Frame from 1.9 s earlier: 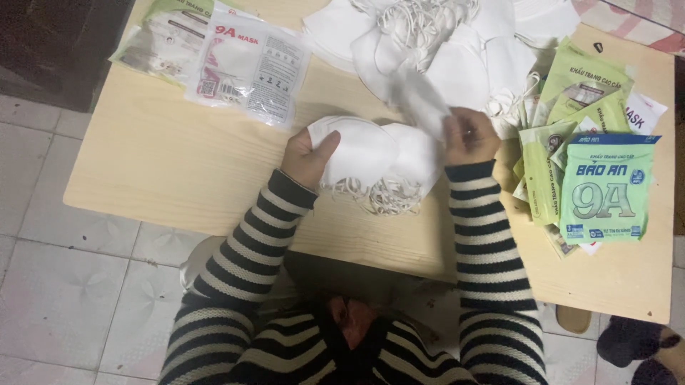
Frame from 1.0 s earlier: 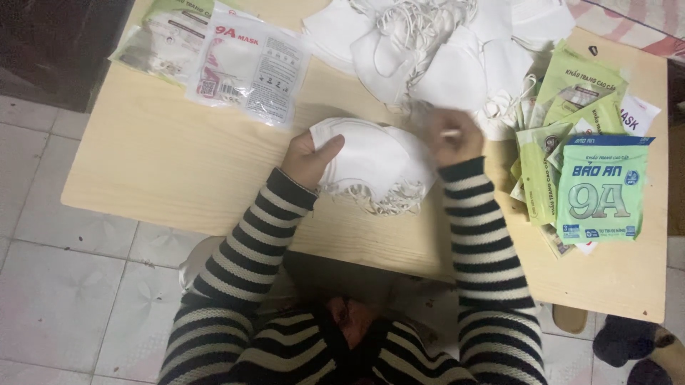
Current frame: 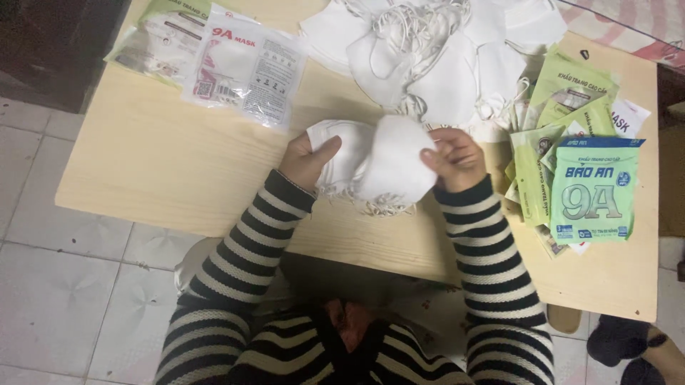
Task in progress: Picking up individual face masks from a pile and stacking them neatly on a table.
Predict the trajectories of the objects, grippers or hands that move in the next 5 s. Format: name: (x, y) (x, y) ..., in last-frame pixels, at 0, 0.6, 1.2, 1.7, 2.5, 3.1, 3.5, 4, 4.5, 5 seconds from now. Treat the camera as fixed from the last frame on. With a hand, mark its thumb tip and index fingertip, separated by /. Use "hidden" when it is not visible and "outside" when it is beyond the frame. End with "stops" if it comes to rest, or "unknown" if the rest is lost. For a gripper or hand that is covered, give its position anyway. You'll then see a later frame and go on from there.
stack of white face masks: (359, 166) (360, 170) (362, 173) (365, 173) (376, 172) (363, 171) (368, 172) (377, 180) (370, 170) (386, 174)
white face mask: (398, 158) (373, 169) (376, 182) (386, 176) (382, 177) hidden hidden hidden hidden hidden
white face mask: hidden (445, 83) (445, 83) (445, 83) (448, 83) (406, 156) (378, 173) (383, 183) (389, 175) (392, 174)
left hand: (339, 137)/(339, 130) (352, 145)/(356, 137) (357, 151)/(363, 143) (358, 149)/(362, 138) (361, 150)/(366, 124) (350, 139)/(351, 130) (360, 156)/(361, 141) (371, 164)/(373, 143) (363, 158)/(361, 134) (366, 156)/(339, 103)
right hand: (420, 152)/(430, 134) (382, 157)/(394, 142) (383, 166)/(398, 158) (398, 167)/(412, 162) (447, 108)/(480, 90) (423, 148)/(430, 143) (396, 161)/(404, 156) (395, 147)/(406, 123) (398, 147)/(427, 112) (440, 114)/(485, 76)

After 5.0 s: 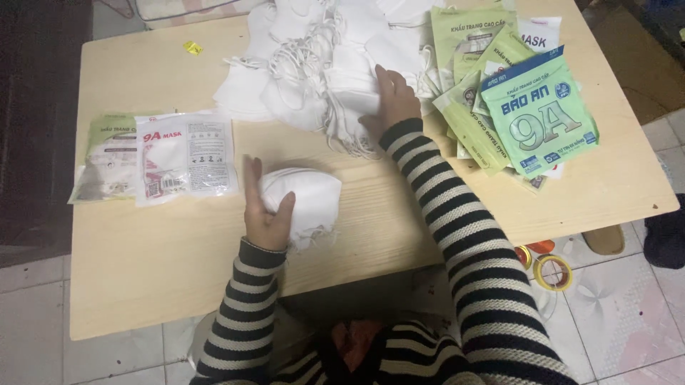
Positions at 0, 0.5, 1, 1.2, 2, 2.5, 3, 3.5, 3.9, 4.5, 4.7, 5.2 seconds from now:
stack of white face masks: (302, 203) (301, 200) (351, 168) (362, 148) (331, 139) stops
stack of white face masks: hidden hidden hidden hidden (324, 203) (323, 200) (300, 198) (298, 201) (320, 203) (314, 203) (314, 202) (305, 199)
white face mask: (359, 91) (355, 133) (353, 159) (359, 144) hidden hidden hidden hidden hidden hidden hidden hidden
white face mask: hidden hidden hidden hidden (349, 148) (351, 151) (338, 178) (330, 188) (322, 199) (315, 199) (315, 199) (306, 195)
left hand: (291, 192)/(246, 159) (291, 189)/(296, 183) (344, 152)/(337, 150) (352, 131)/(346, 131) (293, 189)/(304, 190) (294, 185)/(305, 185) (281, 184)/(297, 185) (279, 186)/(298, 185) (285, 185)/(302, 189) (286, 189)/(301, 186) (284, 187)/(301, 188) (272, 182)/(290, 193)
right hand: (360, 118)/(379, 68) (358, 144)/(364, 136) (352, 162)/(363, 144) (364, 141)/(375, 127) (363, 152)/(370, 128) (367, 152)/(377, 134) (350, 169)/(358, 165) (340, 179)/(347, 174) (330, 191)/(339, 187) (363, 159)/(373, 125) (355, 148)/(367, 136) (370, 153)/(378, 130)

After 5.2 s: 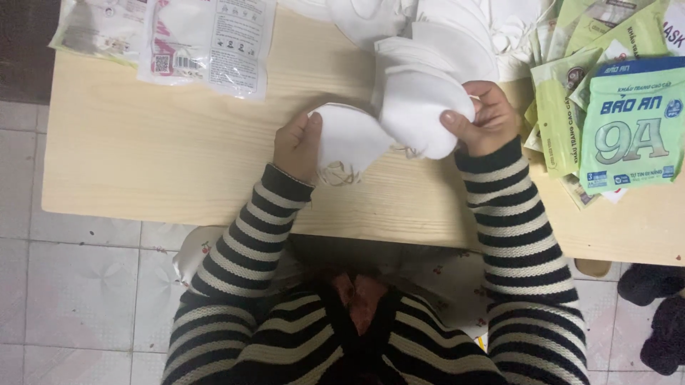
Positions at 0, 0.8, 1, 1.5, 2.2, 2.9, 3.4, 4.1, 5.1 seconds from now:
stack of white face masks: (350, 142) (366, 149) (364, 155) (362, 169) (368, 168) (371, 171) (370, 167) (358, 159) (365, 156)
white face mask: (425, 110) (369, 146) (366, 151) (365, 166) (372, 165) (373, 169) (373, 165) hidden hidden
white face mask: hidden hidden hidden hidden (420, 87) (420, 87) (414, 89) (388, 144) (368, 151)
white face mask: hidden hidden hidden hidden hidden hidden hidden (419, 80) (408, 97)
left hand: (319, 109)/(333, 129) (339, 116)/(354, 118) (346, 120)/(360, 115) (346, 139)/(365, 144) (348, 140)/(363, 138) (368, 143)/(365, 163) (354, 135)/(362, 152) (337, 120)/(350, 128) (344, 124)/(348, 138)
right hand: (448, 113)/(467, 87) (381, 136)/(394, 107) (374, 141)/(386, 116) (373, 144)/(380, 139) (385, 135)/(393, 137) (378, 149)/(387, 146) (425, 111)/(446, 74) (404, 125)/(413, 122) (424, 97)/(443, 91)

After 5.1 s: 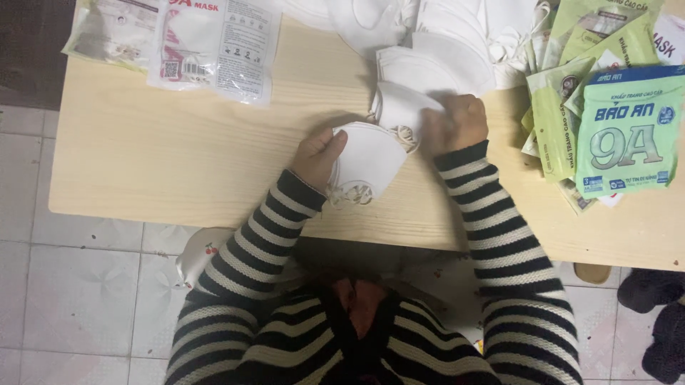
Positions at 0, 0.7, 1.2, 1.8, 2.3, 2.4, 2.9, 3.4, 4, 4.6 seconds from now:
white face mask: (409, 105) (377, 151) (374, 154) (369, 153) hidden hidden hidden hidden hidden hidden
white face mask: hidden (416, 88) (416, 88) (426, 93) (367, 148) (367, 148) (372, 153) (368, 152) hidden hidden
white face mask: hidden hidden hidden hidden (417, 88) (417, 88) (417, 88) (418, 96) (374, 149) (369, 153)
left hand: (346, 130)/(350, 143) (341, 127)/(352, 125) (347, 132)/(356, 132) (345, 123)/(353, 121) (333, 117)/(344, 121) (350, 109)/(361, 115) (348, 129)/(355, 129) stops
right hand: (424, 104)/(442, 99) (392, 147)/(399, 146) (421, 116)/(444, 82) (434, 102)/(451, 96) (377, 165)/(383, 141) (375, 166)/(381, 142) (425, 109)/(457, 71) (450, 93)/(456, 94) (391, 140)/(396, 139) (424, 113)/(447, 76)

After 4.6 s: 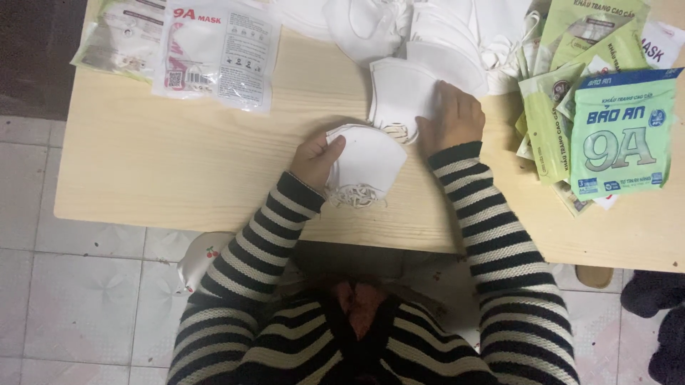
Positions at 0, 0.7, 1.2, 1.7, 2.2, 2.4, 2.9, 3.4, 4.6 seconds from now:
white face mask: (406, 94) (406, 94) (405, 97) (415, 100) (373, 156) (369, 158) (371, 160) (372, 161) hidden
white face mask: hidden hidden hidden hidden (409, 95) (409, 95) (409, 95) (403, 98) (392, 147)
left hand: (345, 132)/(351, 131) (345, 136)/(351, 136) (347, 134)/(352, 134) (342, 136)/(348, 134) (343, 135)/(348, 133) (346, 137)/(351, 132) (347, 138)/(352, 133) (349, 142)/(352, 137) (336, 143)/(338, 141)
right hand: (421, 120)/(442, 84) (427, 116)/(444, 90) (425, 119)/(440, 87) (438, 102)/(444, 100) (388, 151)/(394, 152) (394, 136)/(399, 134) (419, 128)/(441, 86) (425, 117)/(438, 97) (404, 141)/(407, 138)

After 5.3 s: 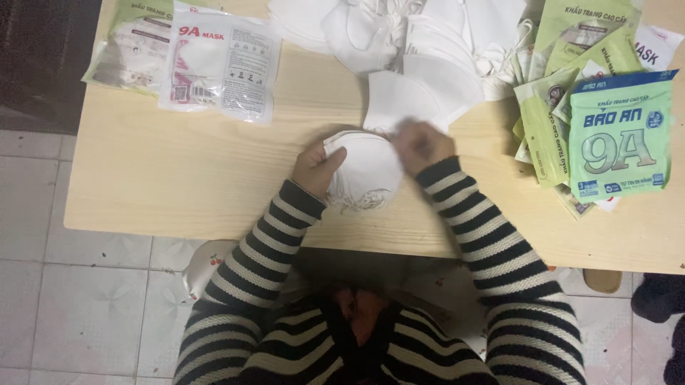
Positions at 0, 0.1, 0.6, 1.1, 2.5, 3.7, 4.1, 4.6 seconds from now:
stack of white face masks: (363, 169) (366, 170) (367, 169) (373, 167) (377, 169) (372, 183) (371, 171) (385, 164)
white face mask: (401, 101) (401, 101) (401, 104) (385, 161) hidden hidden hidden hidden
left hand: (345, 146)/(348, 138) (351, 144)/(353, 136) (348, 147)/(349, 145) (362, 132)/(363, 126) (361, 147)/(371, 134) (332, 130)/(348, 119) (371, 155)/(370, 143) (372, 157)/(360, 138)
right hand: (391, 140)/(398, 134) (403, 118)/(419, 105) (423, 110)/(430, 104) (392, 172)/(398, 142) (402, 137)/(386, 141) (373, 170)/(375, 144) (387, 158)/(389, 137) (384, 163)/(396, 140)

